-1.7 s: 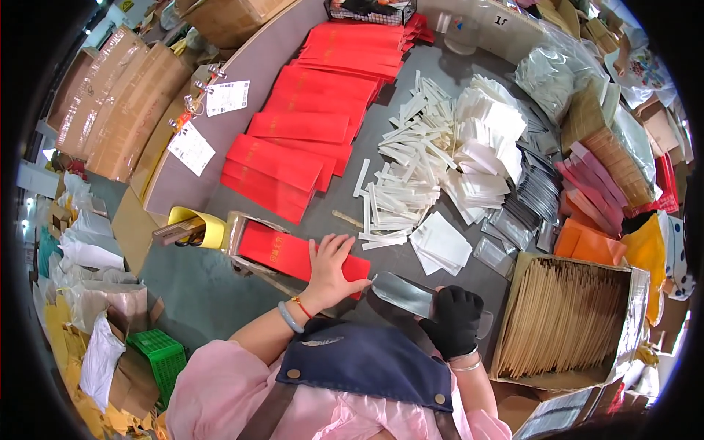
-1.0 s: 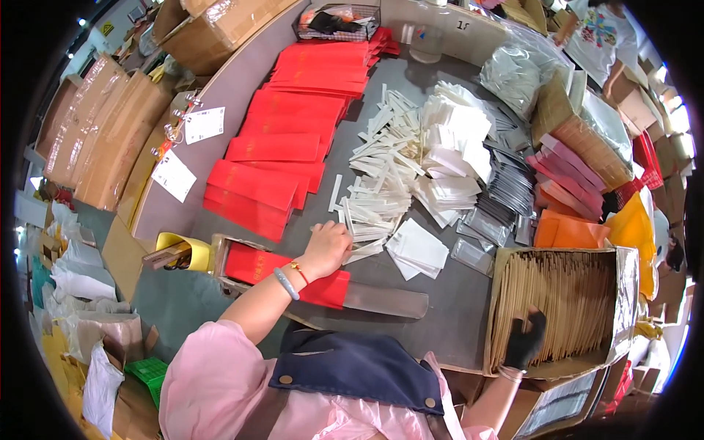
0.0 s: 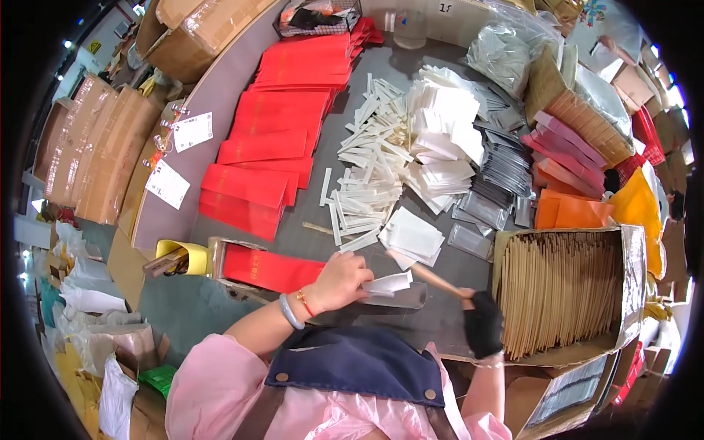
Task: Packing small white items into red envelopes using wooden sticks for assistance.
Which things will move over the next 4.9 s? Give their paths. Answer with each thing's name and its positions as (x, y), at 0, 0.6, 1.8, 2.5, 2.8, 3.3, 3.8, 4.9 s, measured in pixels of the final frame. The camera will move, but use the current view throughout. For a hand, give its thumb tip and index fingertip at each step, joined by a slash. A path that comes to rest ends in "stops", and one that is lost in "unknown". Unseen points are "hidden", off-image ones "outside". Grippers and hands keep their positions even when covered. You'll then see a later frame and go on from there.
flat metal guide blade: (372, 296) (372, 296) (409, 284) (400, 300) (361, 288) (369, 289) stops
red envelope: (288, 274) (285, 273) (279, 241) (244, 185) stops
red envelope: hidden hidden (276, 275) (281, 272) (281, 272) (278, 271) (278, 271) (294, 276)
pair of wooden chopsticks: (431, 277) (403, 287) hidden hidden hidden hidden hidden hidden
flat white packet: (387, 284) (380, 298) hidden hidden hidden hidden hidden hidden
flat white packet: hidden hidden hidden hidden hidden hidden (420, 233) (376, 287)
left hand: (366, 294)/(370, 281) (360, 298)/(366, 285) (324, 266)/(332, 262) (348, 292)/(325, 248) (350, 269)/(346, 248) (354, 250)/(350, 247) (405, 238)/(407, 231) (358, 304)/(363, 268)
right hand: (473, 302)/(471, 296) (443, 307)/(441, 295) (408, 307)/(424, 278) (390, 316)/(404, 287) (373, 302)/(384, 272) (546, 318)/(554, 314) (544, 317)/(550, 313) (422, 292)/(419, 280)

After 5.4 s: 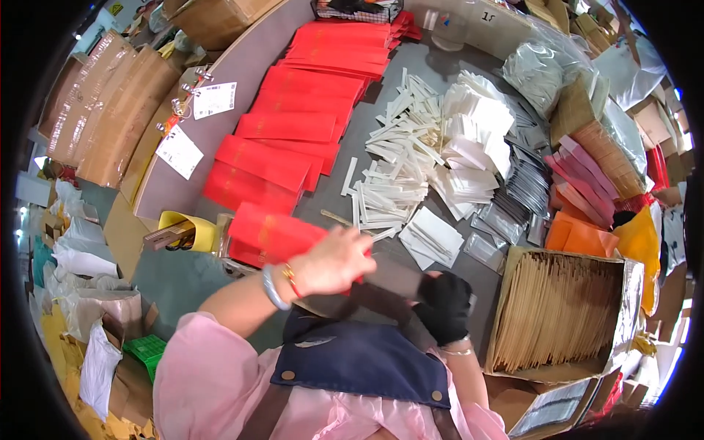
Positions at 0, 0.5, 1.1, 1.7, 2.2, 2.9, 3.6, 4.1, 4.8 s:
flat metal guide blade: (409, 280) (418, 294) (374, 285) (374, 285) (374, 285) (374, 285) (374, 285) (401, 283) (418, 295)
red envelope: (290, 239) (261, 170) (261, 170) (261, 170) (261, 170) (261, 170) (261, 170) (261, 170) hidden
red envelope: hidden (292, 257) (287, 258) (287, 258) (287, 258) (293, 259) (300, 263) (313, 263) (268, 175)
pair of wooden chopsticks: hidden hidden hidden hidden hidden (458, 279) (377, 286) hidden hidden
flat white packet: hidden hidden hidden (441, 238) (426, 253) (388, 288) (377, 287) hidden hidden
left hand: (351, 270)/(358, 268) (354, 278)/(335, 237) (373, 243)/(371, 235) (431, 229)/(430, 226) (410, 244)/(414, 233) (373, 292)/(380, 282) (355, 301)/(365, 266) (372, 292)/(387, 267) (357, 280)/(337, 239)
right hand: (411, 305)/(428, 279) (411, 311)/(430, 282) (455, 291)/(473, 274) (535, 333)/(542, 328) (540, 331)/(550, 328) (485, 307)/(487, 296) (409, 297)/(407, 286) (382, 298)/(396, 275) (409, 312)/(429, 285)

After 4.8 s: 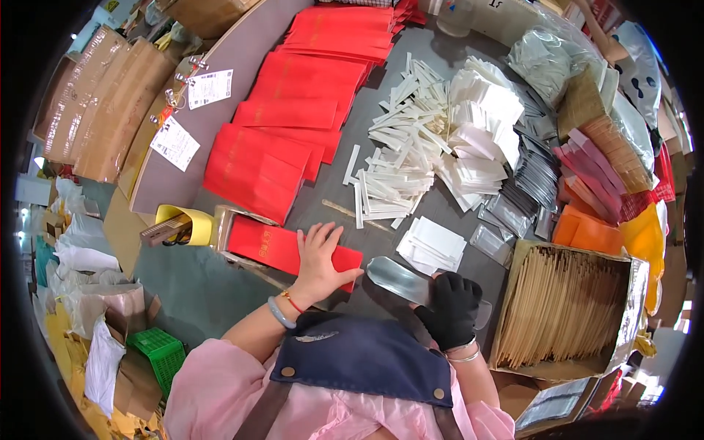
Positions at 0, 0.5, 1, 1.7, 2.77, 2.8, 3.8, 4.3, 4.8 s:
flat metal guide blade: (422, 290) (390, 285) stops
red envelope: (293, 251) (299, 252) (299, 252) (299, 252) (299, 252) (299, 252) (299, 252) (300, 252) (305, 258)
pair of wooden chopsticks: hidden hidden hidden hidden hidden hidden (472, 263) (411, 265) (398, 281)
flat white packet: hidden hidden hidden hidden hidden hidden (421, 232) (393, 283) (378, 281)
left hand: (360, 274)/(340, 231) (363, 222)/(371, 204) (347, 199)/(348, 196) (368, 215)/(374, 212) (399, 243)/(398, 240) (401, 242)/(400, 240) (409, 246)/(408, 229) (372, 287)/(386, 266) (365, 297)/(377, 263)
right hand: (414, 308)/(435, 280) (409, 294)/(425, 270) (535, 348)/(539, 348) (538, 367)/(541, 368) (550, 334)/(565, 334) (548, 332)/(562, 331) (462, 294)/(463, 289) (441, 296)/(441, 280) (431, 293)/(435, 286)

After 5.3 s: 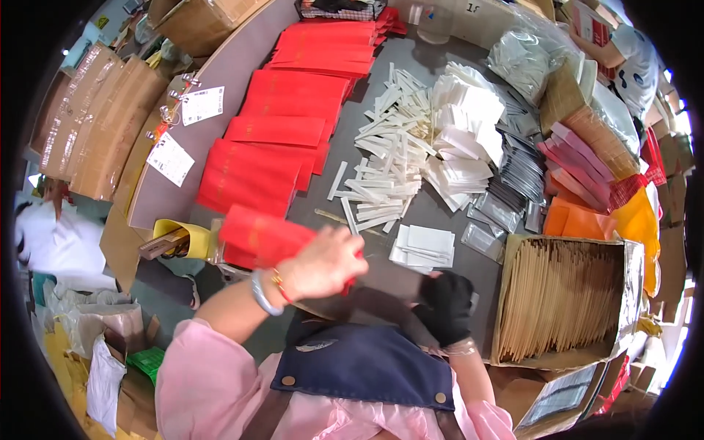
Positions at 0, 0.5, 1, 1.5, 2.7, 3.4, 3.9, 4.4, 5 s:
flat metal guide blade: (409, 285) (416, 293) (378, 284) stops
red envelope: (284, 242) (255, 170) stops
thin white wrapped toothpick: hidden hidden hidden (346, 231) (353, 257) (354, 257) (399, 254) (383, 260) (394, 276)
left hand: (346, 273)/(351, 268) (354, 280)/(332, 237) (348, 236)/(354, 219) (336, 230)/(334, 226) (344, 258)/(339, 254) (346, 257)/(341, 254) (384, 253)/(390, 250) (369, 255)/(372, 255) (383, 272)/(386, 271)
right hand: (410, 307)/(426, 281) (411, 311)/(430, 283) (412, 292)/(428, 266) (561, 296)/(563, 294) (562, 268)/(562, 254) (563, 281)/(565, 270) (494, 378)/(500, 369) (466, 380)/(465, 375) outside

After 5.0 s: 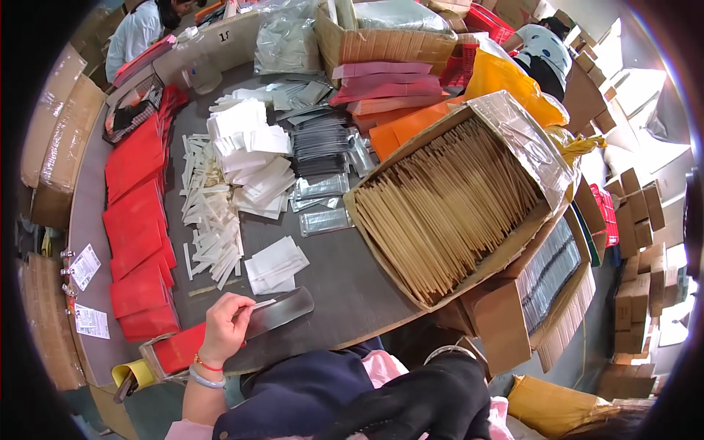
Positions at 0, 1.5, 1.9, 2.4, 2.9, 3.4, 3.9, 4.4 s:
thin white wrapped toothpick: (261, 305) (268, 288) stops
left hand: (249, 307)/(250, 305) (254, 295)/(256, 289) stops
right hand: outside (484, 255)/(487, 251) (486, 249)/(489, 251) (478, 250)/(487, 248) (482, 250)/(488, 246) (477, 249)/(474, 246) (484, 234)/(485, 232) (478, 245)/(481, 244)

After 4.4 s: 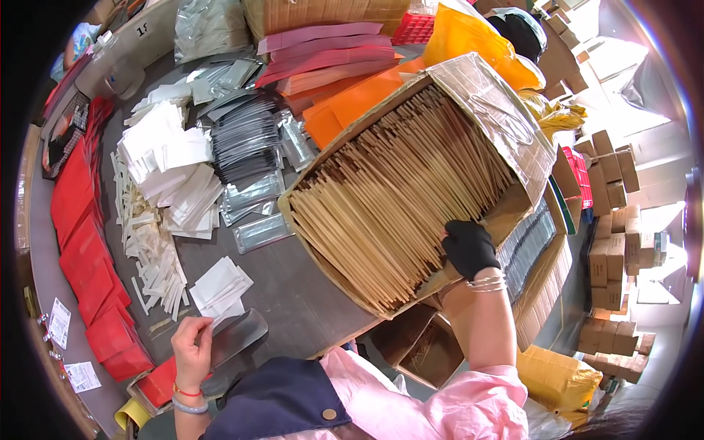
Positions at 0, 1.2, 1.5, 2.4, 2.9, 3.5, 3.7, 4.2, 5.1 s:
single wooden chopstick: hidden (392, 207) (389, 209) (366, 220) (376, 300) hidden hidden hidden hidden
thin white wrapped toothpick: (219, 319) (218, 321) (217, 322) (214, 343) (225, 340) (212, 335) (195, 329) hidden hidden
flat white packet: hidden hidden hidden hidden hidden hidden hidden (230, 277) (239, 335)
left hand: (209, 328)/(209, 322) (206, 330)/(207, 325) (207, 332)/(207, 326) (207, 352)/(206, 345) (215, 347)/(216, 341) (203, 343)/(203, 337) (186, 338)/(185, 336) (219, 291)/(209, 279) (233, 350)/(225, 334)
right hand: (442, 236)/(445, 233) (423, 239)/(412, 249) (424, 240)/(410, 251) (389, 275)/(389, 285) (396, 339)/(397, 335) (414, 348)/(416, 341) (408, 253)/(415, 243) (430, 227)/(436, 211) (280, 300)/(269, 292)

